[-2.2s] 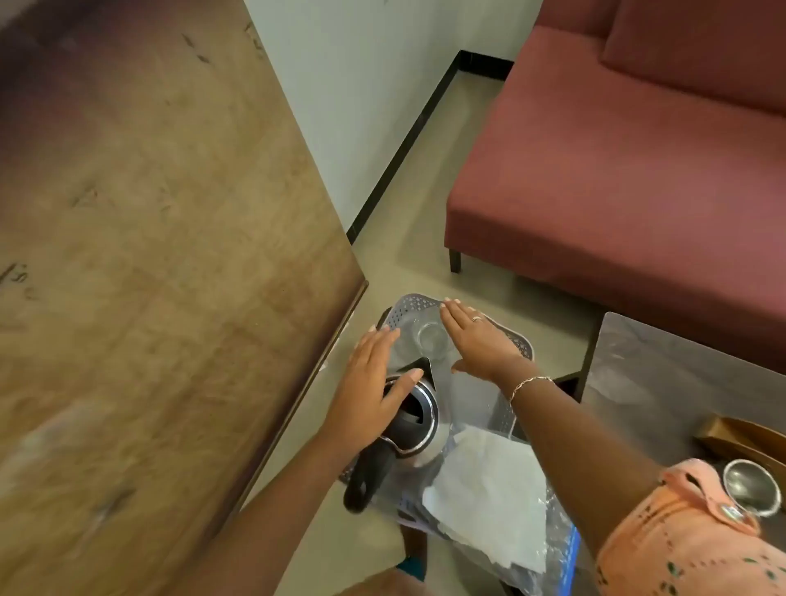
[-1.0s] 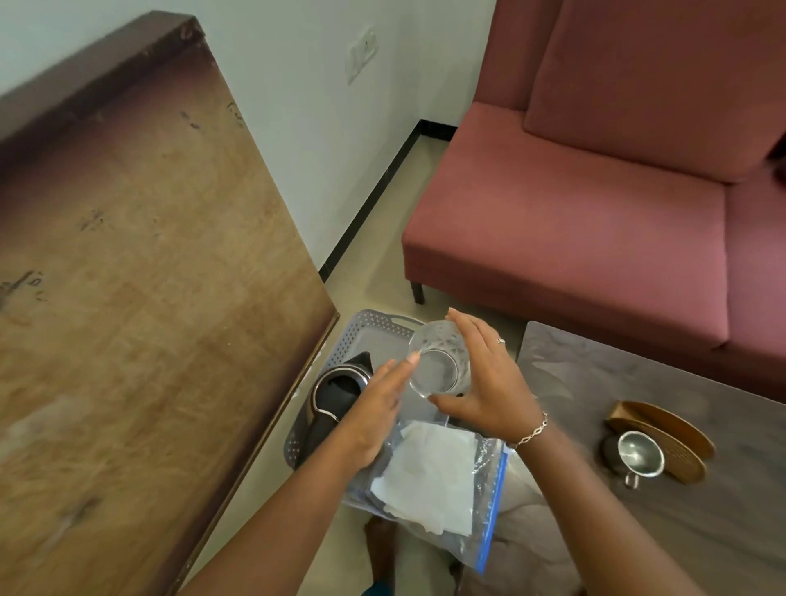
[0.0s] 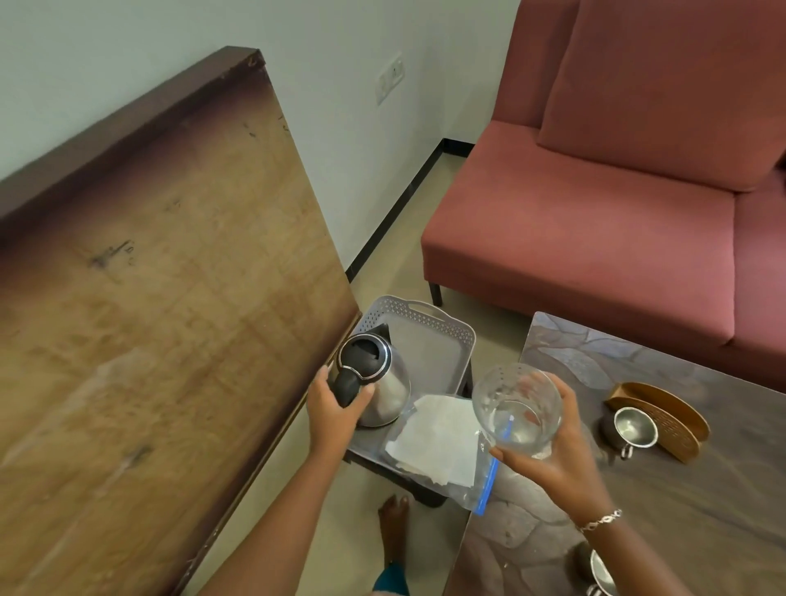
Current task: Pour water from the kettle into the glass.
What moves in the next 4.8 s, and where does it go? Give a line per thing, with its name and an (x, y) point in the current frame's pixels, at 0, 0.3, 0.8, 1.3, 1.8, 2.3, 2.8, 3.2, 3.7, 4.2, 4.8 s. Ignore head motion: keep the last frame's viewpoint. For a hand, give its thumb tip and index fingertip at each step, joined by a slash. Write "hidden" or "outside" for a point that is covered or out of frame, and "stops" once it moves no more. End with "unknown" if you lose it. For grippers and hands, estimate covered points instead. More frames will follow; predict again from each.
clear drinking glass: (517, 409) (501, 403) (489, 382) (577, 404) (715, 463) outside outside outside outside outside outside
steel kettle with black handle: (372, 381) (372, 380) (372, 376) (371, 347) (432, 306) (545, 330) (605, 361) (637, 399) (639, 409) (631, 402) (652, 408)
left hand: (371, 388)/(330, 368) (361, 417)/(337, 397) (362, 403)/(351, 390) (351, 365)/(342, 354) (402, 307)/(396, 287) (549, 305)/(579, 256) (685, 332)/outside outside outside outside outside
right hand: (490, 454)/(525, 375) (487, 458)/(522, 379) (485, 449)/(517, 370) (532, 455)/(586, 376) (595, 475)/(656, 391) (674, 489)/(780, 417) (692, 522)/outside (700, 555)/outside (702, 573)/outside (703, 574)/outside (700, 576)/outside

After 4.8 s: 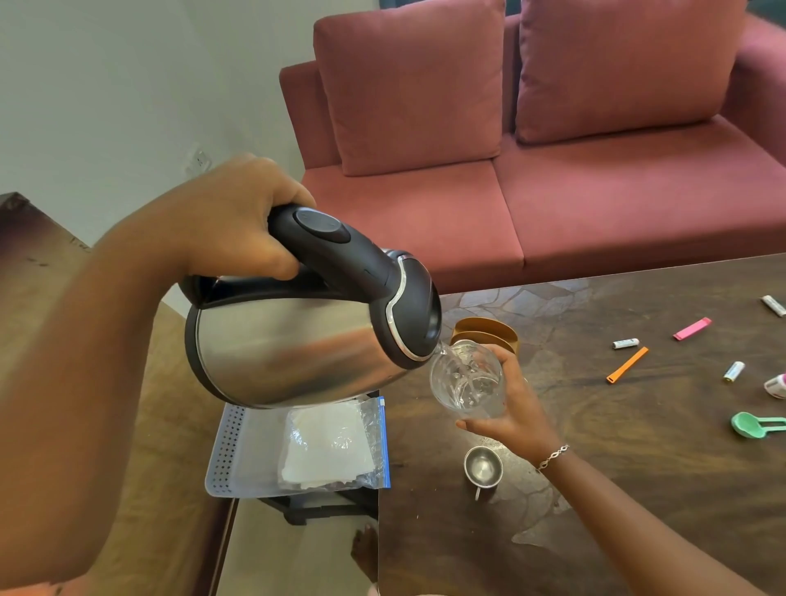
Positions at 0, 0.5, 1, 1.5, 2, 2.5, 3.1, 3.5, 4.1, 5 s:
clear drinking glass: (468, 380) (471, 385) (469, 392) (473, 393) (472, 391) (473, 392) (476, 396) (477, 398) (475, 398) (470, 398)
left hand: (283, 269)/(287, 264) (285, 271)/(289, 267) (279, 268)/(283, 260) (278, 259)/(277, 247) (286, 260)/(291, 246) (285, 259)/(292, 243) (281, 256)/(293, 245) (288, 257)/(300, 245) (293, 257)/(305, 242) (307, 263)/(314, 237)
right hand: (451, 424)/(474, 348) (454, 428)/(476, 353) (455, 434)/(478, 360) (456, 435)/(480, 360) (457, 432)/(482, 359) (458, 432)/(481, 360) (459, 436)/(484, 364) (461, 439)/(486, 366) (461, 439)/(485, 366) (456, 439)/(480, 367)

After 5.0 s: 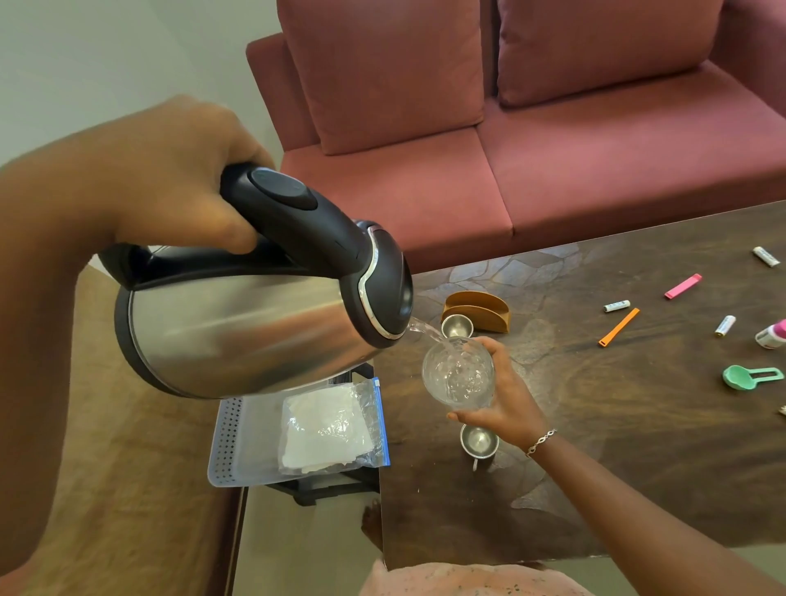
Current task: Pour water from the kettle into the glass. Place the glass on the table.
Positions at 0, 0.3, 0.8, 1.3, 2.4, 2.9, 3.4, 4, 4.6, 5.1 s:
clear drinking glass: (458, 374) (459, 374) (458, 376) (456, 376) (451, 375) (441, 367) (429, 361) (374, 361) (291, 367) (263, 358)
steel kettle with black handle: (263, 310) (265, 310) (265, 315) (266, 319) (263, 323) (273, 332) (279, 362) (210, 377) (212, 391) (233, 410)
left hand: (259, 248)/(268, 219) (260, 255)/(265, 222) (252, 259)/(262, 226) (263, 262)/(269, 230) (261, 266)/(272, 235) (238, 281)/(260, 264) (233, 333)/(232, 305) (140, 385)/(128, 350) (180, 403)/(165, 403) (215, 426)/(204, 437)
right hand: (445, 415)/(466, 341) (445, 414)/(467, 341) (444, 418)/(468, 344) (442, 417)/(465, 344) (435, 416)/(460, 343) (425, 411)/(448, 335) (413, 406)/(433, 327) (364, 409)/(368, 330) (280, 420)/(291, 338) (250, 409)/(264, 330)

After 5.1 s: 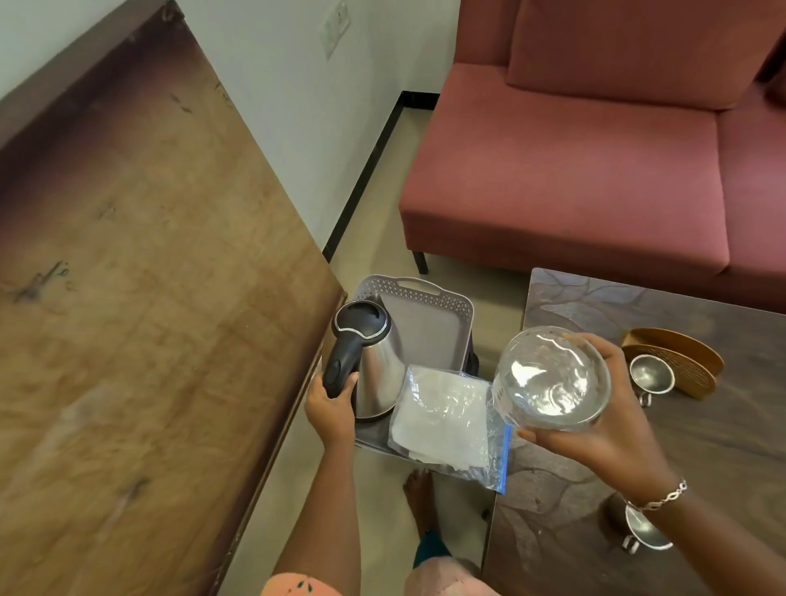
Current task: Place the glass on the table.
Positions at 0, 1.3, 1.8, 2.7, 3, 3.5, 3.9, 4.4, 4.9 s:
clear drinking glass: (551, 381) (614, 407) (712, 442) outside outside (776, 475) (761, 477) (768, 477) outside
left hand: (357, 376)/(340, 382) (492, 367)/(463, 357) (755, 459)/(740, 454) outside outside outside outside/(777, 456) outside/(741, 440) (678, 507)/(623, 422)
right hand: (519, 444)/(555, 338) (600, 482)/(664, 375) (741, 531)/outside outside outside outside outside outside (715, 464)/(739, 418)

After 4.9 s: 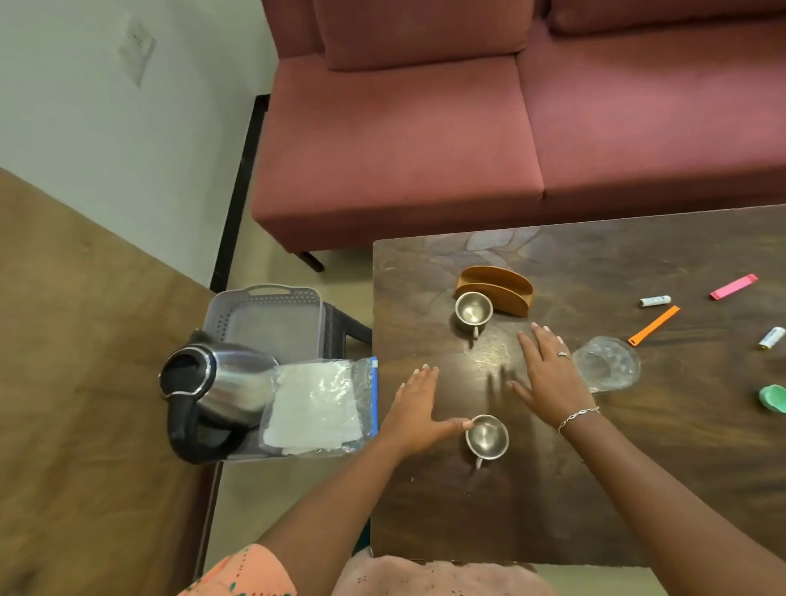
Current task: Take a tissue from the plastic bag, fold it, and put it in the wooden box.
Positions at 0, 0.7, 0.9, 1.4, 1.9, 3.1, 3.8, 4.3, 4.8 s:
zip plastic bag of tissues: (319, 407) (319, 407) (319, 407) (319, 407) (326, 409) (423, 364) (433, 348) (462, 377) (425, 354)
left hand: (473, 420)/(435, 361) (352, 418)/(333, 373) (338, 410)/(322, 367) (320, 395)/(309, 359) (307, 366)/(304, 335) (405, 311)/(404, 308) (351, 296)/(348, 296) (409, 331)/(394, 322) (445, 370)/(445, 359)
right hand: (509, 373)/(521, 327) (382, 384)/(386, 338) (369, 385)/(372, 352) (355, 367)/(340, 343) (347, 359)/(341, 359) (409, 321)/(408, 298) (543, 319)/(551, 323) (501, 335)/(498, 333) (453, 382)/(440, 359)

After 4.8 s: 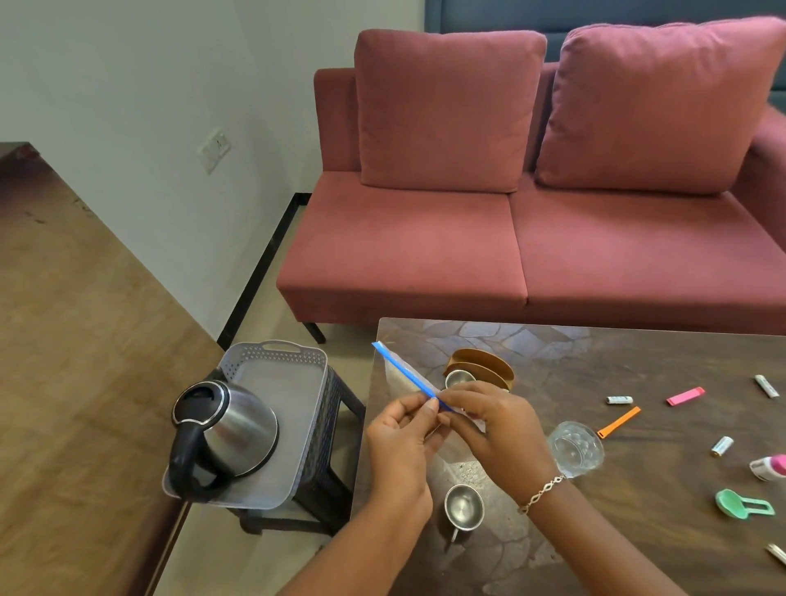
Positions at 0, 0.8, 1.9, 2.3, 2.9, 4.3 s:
zip plastic bag of tissues: (420, 387) (440, 425) (452, 401) (448, 399) (434, 385) (409, 382)
left hand: (434, 402)/(434, 393) (435, 415)/(442, 415) (443, 369)/(433, 367) (425, 383)/(436, 363) (402, 386)/(426, 339) (420, 400)/(414, 371)
right hand: (438, 409)/(431, 392) (441, 401)/(440, 409) (477, 366)/(475, 368) (454, 376)/(461, 356) (462, 433)/(446, 434) (525, 311)/(512, 306)

